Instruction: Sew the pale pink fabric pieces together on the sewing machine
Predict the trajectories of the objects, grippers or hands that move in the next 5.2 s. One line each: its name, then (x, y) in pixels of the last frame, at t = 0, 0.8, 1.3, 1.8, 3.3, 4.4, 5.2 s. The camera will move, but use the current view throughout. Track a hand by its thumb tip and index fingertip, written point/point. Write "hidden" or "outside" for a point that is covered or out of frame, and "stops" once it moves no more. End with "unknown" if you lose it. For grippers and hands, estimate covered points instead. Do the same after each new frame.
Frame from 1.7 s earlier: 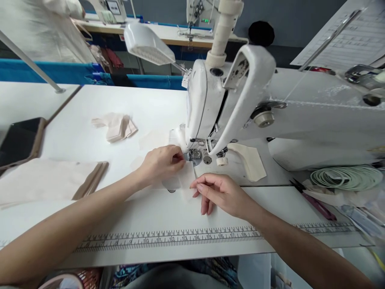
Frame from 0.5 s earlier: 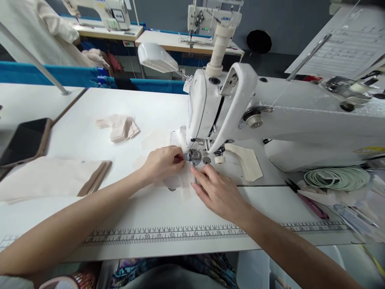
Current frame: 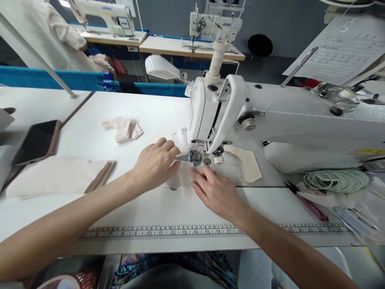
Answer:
pale pink layered fabric pieces: (179, 176) (177, 174) (178, 169) (178, 167) (181, 164) (182, 166) (182, 168)
left hand: (178, 160)/(177, 159) (188, 186)/(190, 171) (187, 180)/(189, 168) (187, 180)/(190, 168) (186, 177)/(190, 163) (187, 182)/(191, 168) (184, 184)/(189, 183)
right hand: (193, 181)/(191, 170) (193, 180)/(191, 168) (193, 176)/(191, 164) (193, 175)/(191, 163) (203, 163)/(202, 163) (205, 166)/(204, 167) (196, 179)/(195, 183)

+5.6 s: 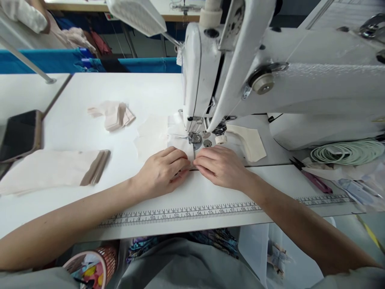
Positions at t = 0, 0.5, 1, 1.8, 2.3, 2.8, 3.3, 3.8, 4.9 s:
left hand: (188, 169)/(190, 167) (188, 167)/(191, 166) (186, 165)/(191, 165) (185, 166)/(191, 165) (184, 160)/(192, 158) (184, 158)/(193, 157) (187, 163)/(193, 161) (187, 157)/(191, 158) (188, 163)/(193, 161)
right hand: (196, 162)/(194, 165) (207, 165)/(203, 168) (206, 172)/(201, 172) (204, 172)/(200, 171) (202, 173)/(198, 167) (201, 174)/(199, 169) (201, 174)/(198, 169) stops

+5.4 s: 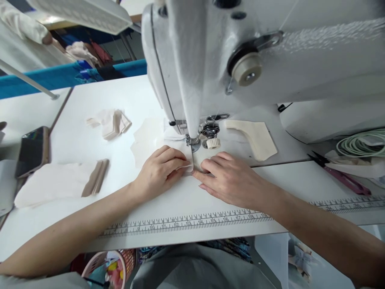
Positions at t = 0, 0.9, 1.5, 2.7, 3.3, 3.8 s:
right hand: (200, 181)/(194, 172) (205, 181)/(196, 178) (205, 183)/(195, 178) (199, 184)/(191, 179) (199, 184)/(191, 179) (204, 178)/(197, 176)

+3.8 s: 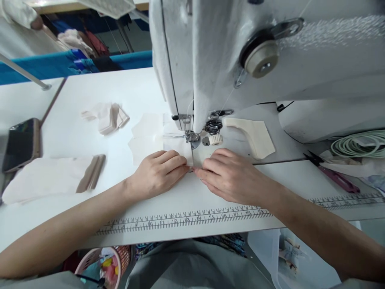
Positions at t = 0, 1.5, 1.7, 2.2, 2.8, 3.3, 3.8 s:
pale pink layered fabric pieces: (179, 149) (178, 148) (178, 149) (176, 149) (175, 148) (175, 145) (168, 135)
left hand: (186, 170)/(188, 169) (185, 168)/(189, 166) (185, 168)/(190, 166) (185, 169)/(188, 168) (185, 170)/(188, 168) (185, 164)/(187, 163) (182, 154)/(186, 152)
right hand: (204, 175)/(196, 173) (204, 175)/(194, 174) (204, 175)/(194, 174) (206, 175)/(192, 172) (204, 175)/(190, 172) (202, 172)/(189, 168) (200, 163)/(188, 157)

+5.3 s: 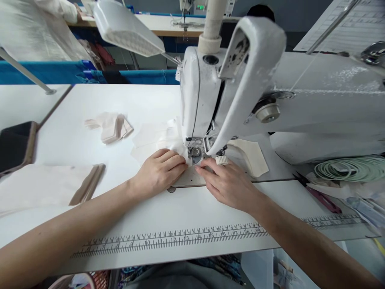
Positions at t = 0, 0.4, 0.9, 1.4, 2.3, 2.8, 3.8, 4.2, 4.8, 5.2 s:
pale pink layered fabric pieces: (174, 146) (174, 145) (172, 147) (171, 145) (170, 140) (167, 131) (175, 125) stops
small curved pale pink fabric piece: (108, 125) (108, 125) (108, 125) (108, 125) (108, 125) (108, 125) (108, 128) (116, 186) (179, 197) (177, 195)
left hand: (183, 167)/(188, 167) (183, 167)/(187, 168) (186, 179)/(189, 172) (185, 178)/(190, 167) (185, 169)/(188, 158) (177, 153)/(178, 144) (102, 132)/(104, 135) (107, 175)/(105, 174) (179, 202)/(184, 193) (166, 229)/(169, 208)
right hand: (208, 174)/(198, 169) (207, 173)/(194, 166) (205, 173)/(192, 167) (206, 171)/(191, 163) (207, 150)/(210, 159) (206, 161)/(206, 163) (207, 169)/(200, 167) (208, 170)/(200, 170) (192, 193)/(184, 184) (192, 189)/(188, 175)

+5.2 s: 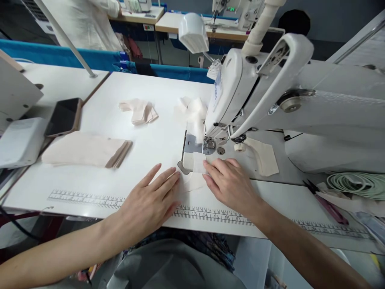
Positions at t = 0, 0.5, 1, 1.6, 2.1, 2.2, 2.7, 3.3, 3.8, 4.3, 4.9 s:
small curved pale pink fabric piece: (191, 177) (197, 174) (177, 184) (156, 181) (157, 179) (155, 177) (155, 178) (199, 168) (197, 164) (194, 167) (194, 167)
long pale pink fabric panel: (85, 150) (85, 150) (85, 150) (85, 150) (85, 150) (85, 150) (85, 150) (85, 150) (85, 150) (86, 152) (101, 171)
left hand: (181, 199)/(183, 186) (204, 223)/(206, 191) (170, 223)/(178, 201) (173, 228)/(166, 195) (171, 228)/(165, 195) (168, 230)/(164, 198) (163, 227)/(162, 196) (217, 220)/(208, 184) (220, 216)/(210, 180) (98, 156)/(100, 158) (111, 160)/(116, 163)
right hand: (206, 173)/(202, 162) (208, 173)/(196, 162) (210, 177)/(197, 170) (167, 178)/(147, 168) (170, 172)/(151, 161) (172, 170)/(152, 160) (170, 171)/(158, 168) (218, 172)/(208, 168) (211, 173)/(202, 165) (209, 174)/(200, 167) (212, 172)/(203, 168)

